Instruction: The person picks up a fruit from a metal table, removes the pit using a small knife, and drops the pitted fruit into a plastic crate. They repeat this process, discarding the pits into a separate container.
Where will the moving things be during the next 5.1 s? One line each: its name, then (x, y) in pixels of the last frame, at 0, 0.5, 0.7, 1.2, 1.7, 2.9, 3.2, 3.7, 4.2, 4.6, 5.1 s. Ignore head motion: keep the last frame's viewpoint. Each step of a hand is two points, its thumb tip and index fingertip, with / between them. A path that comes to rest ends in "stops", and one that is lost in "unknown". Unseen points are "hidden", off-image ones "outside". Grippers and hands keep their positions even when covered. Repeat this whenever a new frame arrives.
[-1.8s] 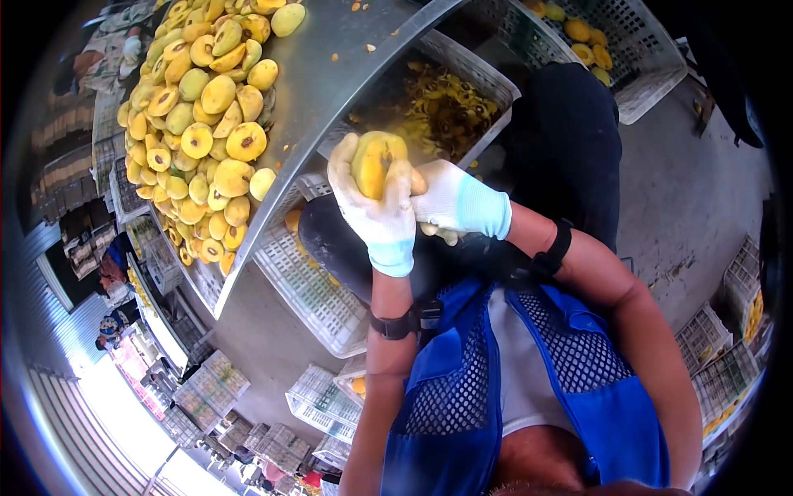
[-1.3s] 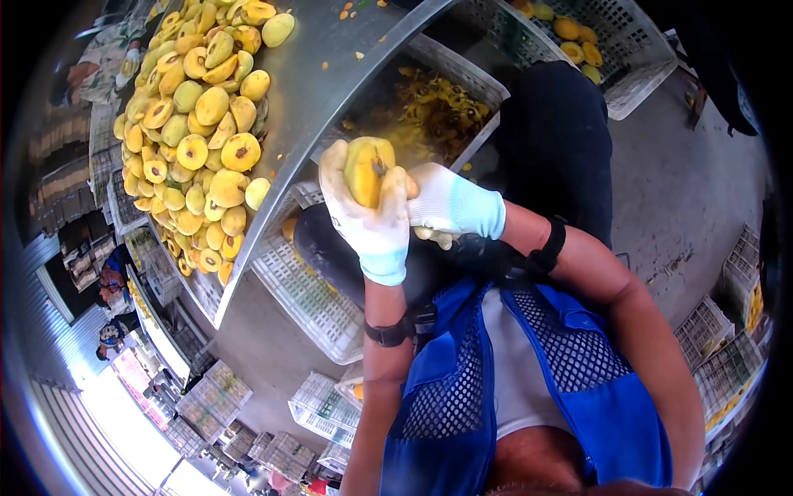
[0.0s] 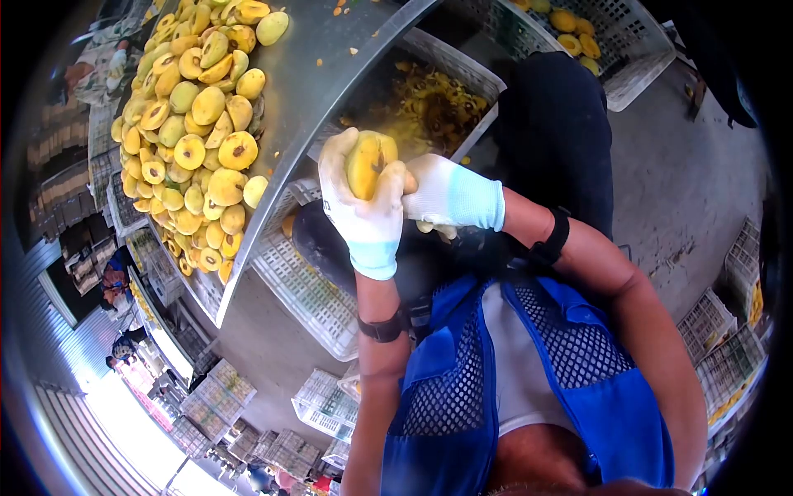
small wooden-handled pitting knife: (405, 180) (402, 193) (401, 191) (396, 187) (399, 178) (392, 187) (391, 163) (389, 169) (380, 175) (375, 191) (382, 181)
yellow peach half: (369, 164) (378, 167) (381, 164) (380, 158) (379, 155) (378, 155) (380, 142) (274, 251) hidden hidden hidden
pale yellow peach half: (255, 191) (255, 191) (255, 191) (255, 191) (255, 191) (255, 191) (255, 191) (255, 191) (249, 190) (279, 199) (344, 172)
peach pit with yellow flesh: hidden hidden hidden hidden hidden hidden hidden hidden hidden (283, 199) (347, 175)
left hand: (390, 168)/(352, 135) (395, 171)/(392, 151) (399, 167)/(396, 143) (387, 156)/(380, 132) (384, 152)/(372, 132) (359, 149)/(358, 129) (363, 158)/(367, 138) (247, 234)/(237, 231) (258, 180)/(243, 195) (232, 215)/(262, 168) (300, 169)/(318, 150)
right hand: (401, 208)/(409, 213) (409, 236)/(420, 236) (405, 231)/(414, 230) (397, 227)/(406, 234) (403, 210)/(408, 215) (389, 225)/(402, 233) (384, 203)/(393, 219) (377, 207)/(393, 211) (372, 210)/(385, 212) (366, 222)/(379, 223) (378, 210)/(382, 210)

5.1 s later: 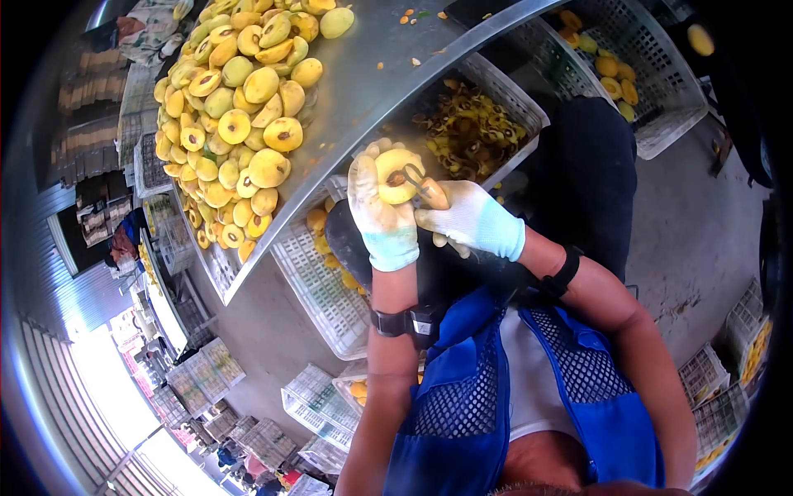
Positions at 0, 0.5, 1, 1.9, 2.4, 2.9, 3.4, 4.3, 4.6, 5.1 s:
small wooden-handled pitting knife: (429, 191) (434, 193) (438, 192) (435, 213) (433, 217) (436, 221) (429, 218) (428, 200) (426, 200) (431, 187)
pale yellow peach half: (398, 175) (404, 177) (408, 171) (403, 197) (408, 199) (413, 199) (419, 197) (292, 232) hidden hidden
large yellow peach half: (268, 167) (268, 167) (268, 167) (268, 167) (268, 167) (268, 167) (268, 167) (268, 167) (267, 168) (286, 172)
peach pit with yellow flesh: (396, 179) (410, 181) hidden hidden hidden hidden hidden (420, 174) (418, 176) (425, 163)
left hand: (353, 164)/(373, 150) (390, 169)/(385, 143) (408, 178)/(392, 148) (426, 200)/(395, 169) (414, 187)/(409, 173) (426, 185)/(421, 174) (409, 182)/(419, 174) (277, 215)/(271, 206) (285, 178)/(255, 161) (257, 183)/(268, 158)
right hand: (421, 217)/(423, 217) (427, 226)/(439, 231) (429, 225)/(439, 236) (430, 249)/(440, 251) (438, 255)/(448, 256) (443, 257)/(452, 259) (429, 255)/(443, 265) (418, 238)/(428, 247) (415, 238)/(424, 241) (413, 221)/(425, 225)

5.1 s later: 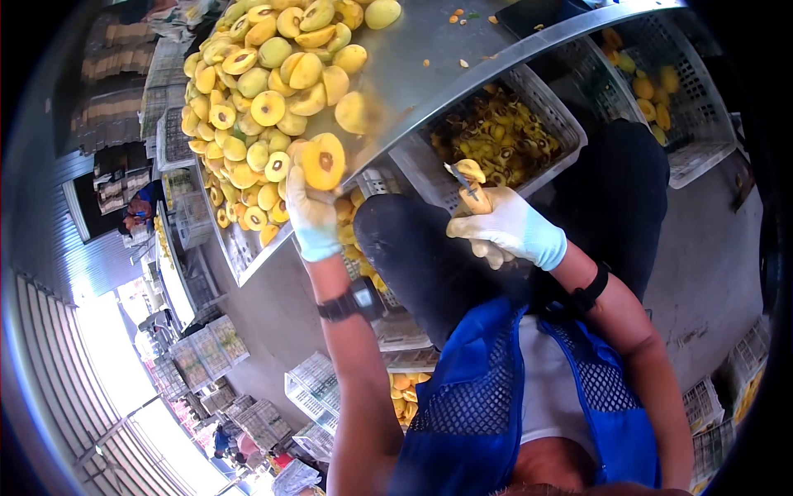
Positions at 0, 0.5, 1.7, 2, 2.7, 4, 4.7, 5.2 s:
small wooden-handled pitting knife: (473, 195) (473, 194) (481, 199) (479, 204) (482, 215) (485, 226) (485, 226) (475, 218)
large yellow peach half: (322, 161) (437, 176) (451, 182) (454, 190) (453, 194) (459, 203) (463, 198) (470, 189)
peach pit with yellow flesh: (326, 161) (440, 177) (458, 182) (454, 191) (457, 204) (464, 209) hidden hidden
left hand: (291, 169)/(304, 145) (392, 187)/(408, 148) (452, 231)/(414, 148) (463, 231)/(429, 153) (478, 214)/(419, 161) (479, 208)/(429, 168) (476, 203)/(433, 164) (482, 189)/(459, 158)
right hand: (452, 227)/(463, 232) (457, 223)/(461, 224) (468, 237)/(470, 251) (464, 241)/(472, 249) (476, 257)/(479, 260) (474, 265)/(485, 265) (477, 256)/(483, 260) (479, 236)/(479, 238)

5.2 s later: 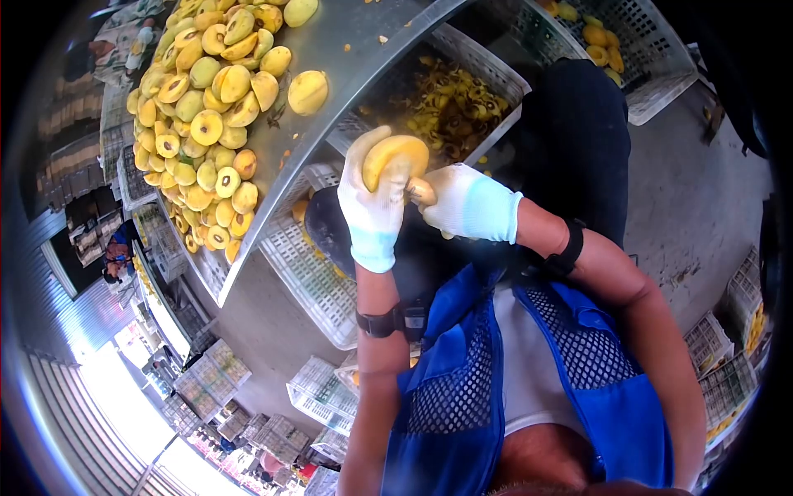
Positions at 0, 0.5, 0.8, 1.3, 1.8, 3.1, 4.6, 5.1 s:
small wooden-handled pitting knife: (419, 191) (421, 184) (419, 188) (417, 190) (417, 190) (408, 174) (412, 170) (413, 158)
large yellow peach half: (395, 161) (400, 153) (396, 158) (396, 163) (399, 156) (364, 149) (362, 174) hidden
peach pit with yellow flesh: hidden (408, 166) (405, 170) (405, 168) (405, 166) (394, 158) (395, 160) (399, 138)
left hand: (410, 158)/(383, 132) (392, 149)/(384, 121) (382, 160)/(375, 127) (392, 163)/(388, 128) (380, 150)/(377, 120) (329, 156)/(343, 132) (364, 190)/(341, 145) (300, 151)/(269, 130)
right hand: (426, 209)/(427, 210) (422, 222)/(432, 229) (417, 226)/(430, 237) (416, 230)/(428, 234) (418, 228)/(430, 235) (402, 188)/(409, 183) (415, 176)/(429, 168) (404, 177)/(416, 183)

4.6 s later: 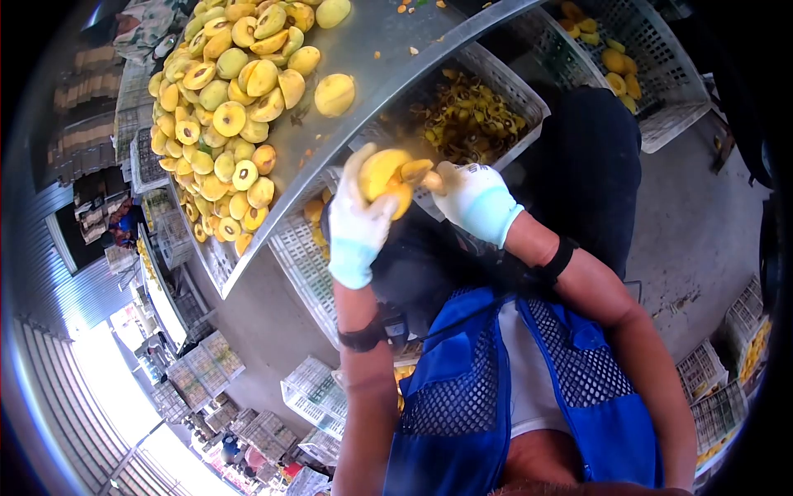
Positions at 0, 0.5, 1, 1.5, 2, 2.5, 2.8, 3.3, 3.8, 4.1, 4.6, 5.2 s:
small wooden-handled pitting knife: (431, 181) (435, 169) (444, 156) (442, 165) (436, 181) (433, 200) (427, 212) (430, 184) (431, 172) (429, 174) (430, 165) (438, 170)
yellow peach half: (335, 94) (335, 94) (319, 96) (408, 149) (410, 154) (423, 166) (398, 176) hidden hidden hidden hidden hidden
yellow peach half: (266, 105) (266, 105) (266, 105) (266, 105) (266, 105) (266, 105) (266, 105) (266, 105) (282, 110) (299, 112) (388, 141) (411, 149)
peach pit with yellow flesh: (416, 170) (423, 149) (437, 132) (437, 137) hidden hidden hidden hidden hidden hidden hidden hidden
left hand: (385, 197)/(367, 150) (325, 152)/(296, 128) (299, 96)/(307, 77) (384, 152)/(389, 118) (420, 159)/(397, 124) (403, 163)/(421, 130) (348, 169)/(378, 135) (276, 148)/(255, 140) (288, 113)/(261, 106) (301, 112)/(279, 106) (395, 141)/(357, 123) (413, 166)/(376, 132)
right hand: (434, 187)/(448, 180) (425, 188)/(436, 194) (429, 177)/(437, 182) (427, 195)/(431, 198) (429, 219)/(437, 224) (430, 237)/(437, 253) (433, 255)/(436, 270) (413, 218)/(423, 223) (414, 202)/(424, 207) (414, 204)/(424, 207) (416, 188)/(424, 191) (424, 195)/(434, 206)

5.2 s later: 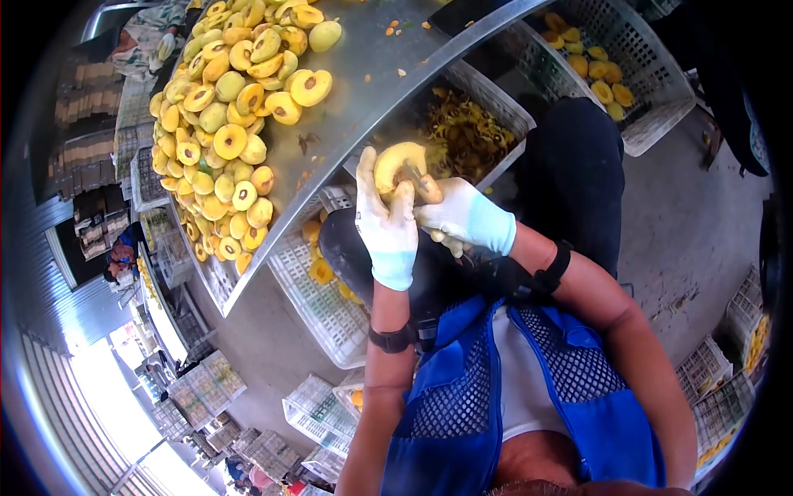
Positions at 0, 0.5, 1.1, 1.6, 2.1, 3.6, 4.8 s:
small wooden-handled pitting knife: (426, 187) (416, 198) (430, 215) (434, 220) (431, 226) (429, 222) (422, 206)
yellow peach half: (400, 169) (396, 186) (402, 198) (406, 201) (421, 202) (426, 198) (306, 234)
left hand: (402, 185)/(367, 153) (428, 200)/(384, 164) (418, 205)/(383, 173) (421, 206)/(391, 172) (417, 188)/(418, 174) (410, 174)/(418, 167) (283, 224)/(289, 208)
right hand: (413, 212)/(424, 222) (419, 242)/(425, 244) (430, 252)/(440, 252) (438, 257)/(447, 257) (438, 266)/(445, 270) (432, 259)/(438, 268) (410, 242)/(418, 251)

